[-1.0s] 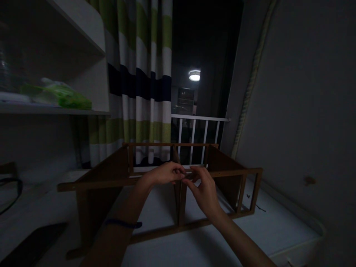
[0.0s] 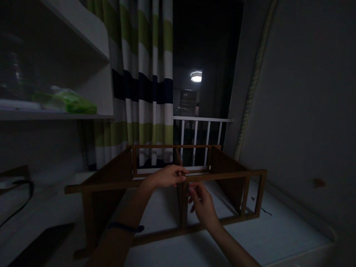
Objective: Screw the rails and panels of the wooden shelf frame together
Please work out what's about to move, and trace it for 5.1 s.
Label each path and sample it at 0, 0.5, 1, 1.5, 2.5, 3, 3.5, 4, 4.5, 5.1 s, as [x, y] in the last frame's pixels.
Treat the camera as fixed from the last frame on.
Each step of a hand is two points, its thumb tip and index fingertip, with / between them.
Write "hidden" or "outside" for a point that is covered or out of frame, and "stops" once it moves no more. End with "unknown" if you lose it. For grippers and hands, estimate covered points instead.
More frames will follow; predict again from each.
small metal hex key: [190, 184] [189, 185] [185, 186] [180, 187] [189, 177] [193, 181] [183, 192] hidden hidden hidden
right hand: [191, 187]/[189, 188] [190, 193]/[188, 194] [192, 191]/[183, 186] [185, 188]/[184, 186] [188, 182]/[192, 167] [200, 187]/[197, 182] [186, 204]/[182, 196] [181, 199]/[176, 192] [184, 194]/[177, 184] [192, 191]/[185, 180]

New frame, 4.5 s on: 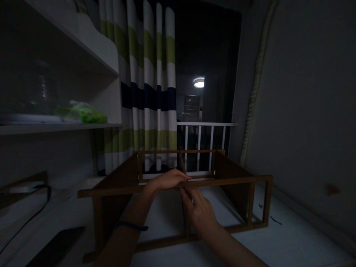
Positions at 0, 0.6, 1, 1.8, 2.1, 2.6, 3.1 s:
left hand: [188, 180]/[192, 182] [189, 185]/[193, 182] [188, 185]/[192, 181] [187, 184]/[193, 182] [187, 184]/[192, 181] [189, 188]/[193, 184] [184, 191]/[193, 184]
right hand: [188, 199]/[181, 189] [195, 196]/[188, 185] [193, 194]/[188, 186] [191, 194]/[188, 190] [198, 195]/[189, 188] [202, 199]/[188, 191] [199, 202]/[186, 193]

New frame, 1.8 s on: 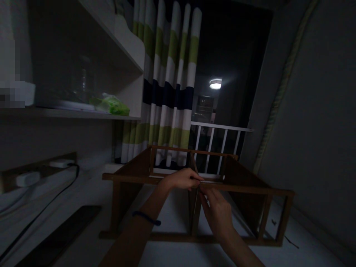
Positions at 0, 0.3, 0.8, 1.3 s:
left hand: [199, 183]/[205, 182] [200, 184]/[204, 182] [200, 188]/[204, 185] [195, 190]/[204, 185]
right hand: [203, 194]/[200, 190] [210, 197]/[201, 188] [214, 202]/[200, 191] [211, 203]/[199, 193]

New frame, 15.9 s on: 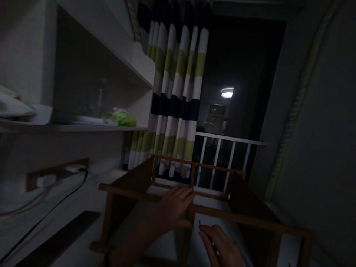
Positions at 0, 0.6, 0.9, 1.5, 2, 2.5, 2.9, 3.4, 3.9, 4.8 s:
left hand: [192, 232]/[198, 198] [189, 220]/[194, 198] [192, 221]/[194, 198] [190, 220]/[194, 198] [190, 220]/[194, 198] [187, 218]/[194, 197] [182, 212]/[195, 200] unknown

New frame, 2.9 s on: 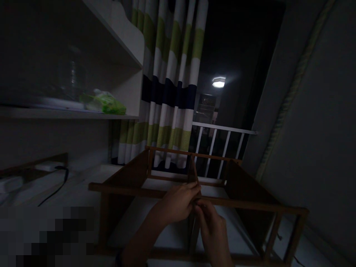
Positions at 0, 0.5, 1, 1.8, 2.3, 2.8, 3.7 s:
small metal hex key: hidden hidden hidden hidden [203, 199] [203, 209] hidden
right hand: [198, 210]/[194, 207] [204, 218]/[197, 207] [208, 221]/[190, 206] [205, 213]/[197, 196] [221, 219]/[209, 204] [214, 226]/[205, 220] [195, 210]/[192, 210]

